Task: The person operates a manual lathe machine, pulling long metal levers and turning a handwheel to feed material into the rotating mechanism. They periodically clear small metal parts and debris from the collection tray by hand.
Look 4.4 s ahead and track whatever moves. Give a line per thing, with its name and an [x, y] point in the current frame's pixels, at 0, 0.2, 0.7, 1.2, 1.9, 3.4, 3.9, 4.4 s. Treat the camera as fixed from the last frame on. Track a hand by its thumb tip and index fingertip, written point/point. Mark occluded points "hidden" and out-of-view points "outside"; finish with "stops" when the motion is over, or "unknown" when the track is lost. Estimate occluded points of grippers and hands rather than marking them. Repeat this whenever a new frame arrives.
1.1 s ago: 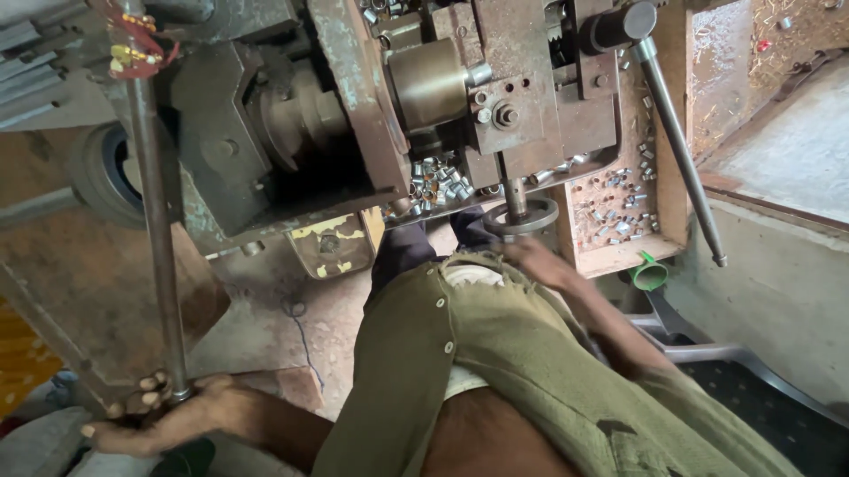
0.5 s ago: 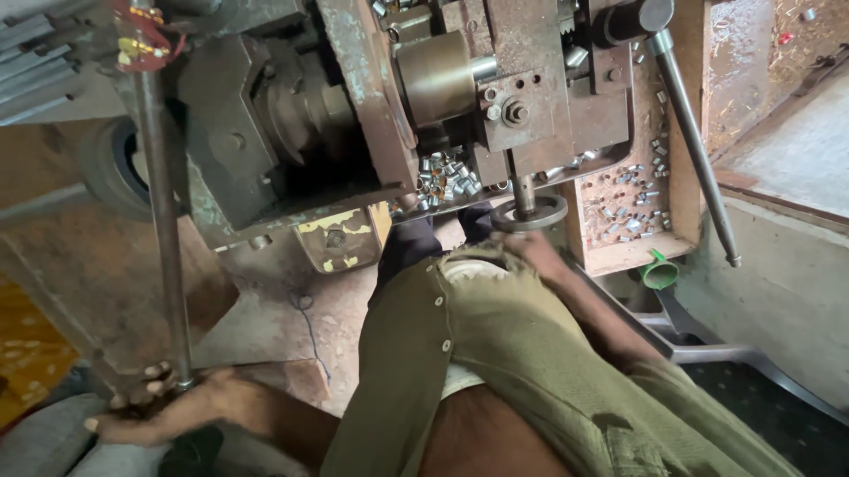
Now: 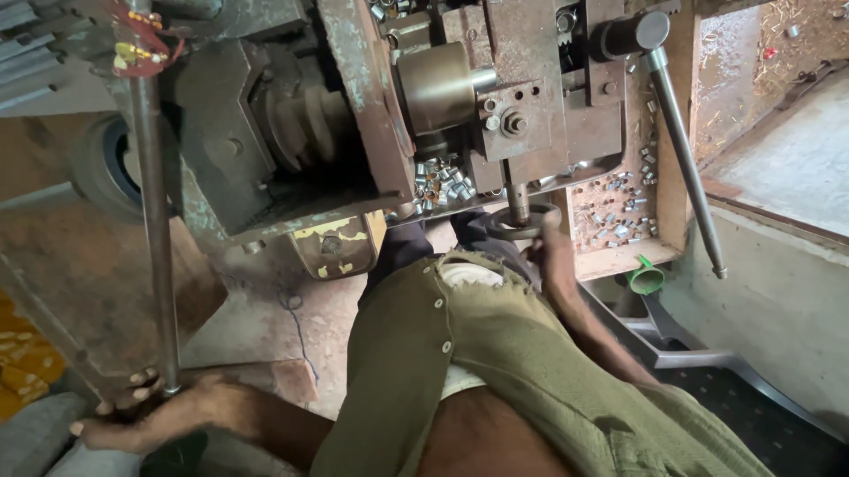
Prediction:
left hand: [75, 429]/[125, 406] [74, 432]/[128, 406] [78, 430]/[125, 402] [77, 423]/[127, 395] [99, 427]/[130, 398] [75, 426]/[128, 403] [70, 429]/[125, 402] [87, 429]/[128, 404]
right hand: [541, 225]/[522, 240] [581, 207]/[543, 231] [585, 204]/[554, 238] [562, 211]/[533, 224] [499, 240]/[494, 228] [581, 206]/[537, 221] [498, 235]/[488, 236] [500, 244]/[493, 236]

